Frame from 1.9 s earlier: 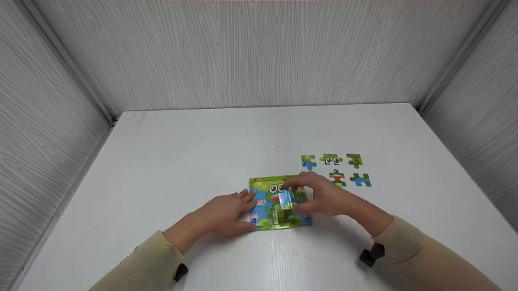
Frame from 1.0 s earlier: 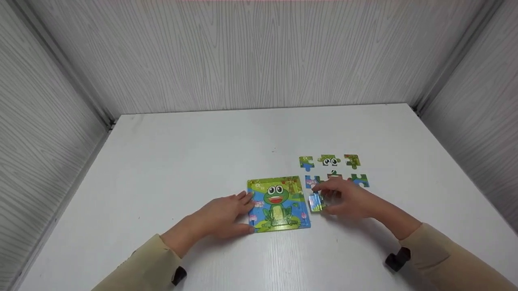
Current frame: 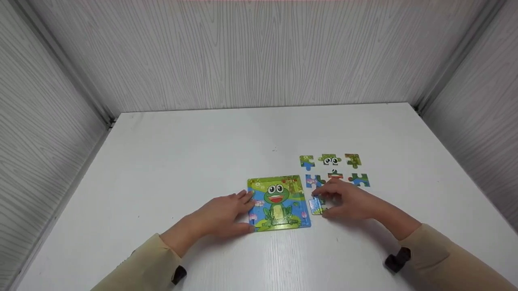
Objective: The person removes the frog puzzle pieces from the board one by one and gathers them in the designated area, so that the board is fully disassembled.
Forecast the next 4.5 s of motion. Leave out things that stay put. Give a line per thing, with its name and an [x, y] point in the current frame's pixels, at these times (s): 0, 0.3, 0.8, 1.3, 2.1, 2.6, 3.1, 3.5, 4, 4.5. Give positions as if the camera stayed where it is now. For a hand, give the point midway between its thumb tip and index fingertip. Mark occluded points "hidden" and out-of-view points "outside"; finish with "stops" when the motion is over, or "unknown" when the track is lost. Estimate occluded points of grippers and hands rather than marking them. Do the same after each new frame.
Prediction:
right hand: [314, 202] [314, 202] [310, 196] [283, 202] [276, 208] stops

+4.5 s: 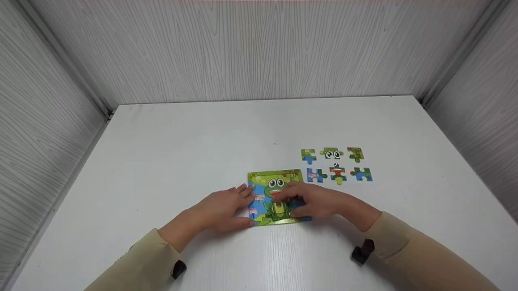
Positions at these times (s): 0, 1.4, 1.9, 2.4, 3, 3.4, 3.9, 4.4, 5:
green frog belly puzzle piece: [279, 210] [278, 211] [278, 210] [278, 208] [291, 200] [315, 195] [335, 195] [345, 196] [346, 200]
right hand: [278, 204] [276, 209] [275, 205] [276, 203] [289, 195] [314, 190] [332, 190] [343, 192] [345, 195]

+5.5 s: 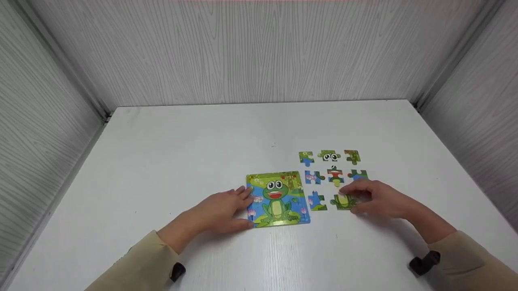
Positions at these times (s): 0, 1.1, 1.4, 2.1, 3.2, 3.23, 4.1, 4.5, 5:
right hand: [341, 197] [341, 197] [339, 189] [300, 202] [289, 209] stops

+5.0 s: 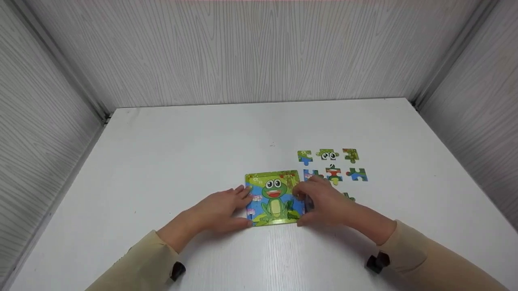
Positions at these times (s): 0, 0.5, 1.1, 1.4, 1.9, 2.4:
blue puzzle corner piece with green lily pad: [298, 207] [305, 201] [335, 191] [348, 187] [360, 186] [368, 194]
right hand: [291, 206] [298, 199] [328, 186] [343, 182] [356, 182] [361, 190]

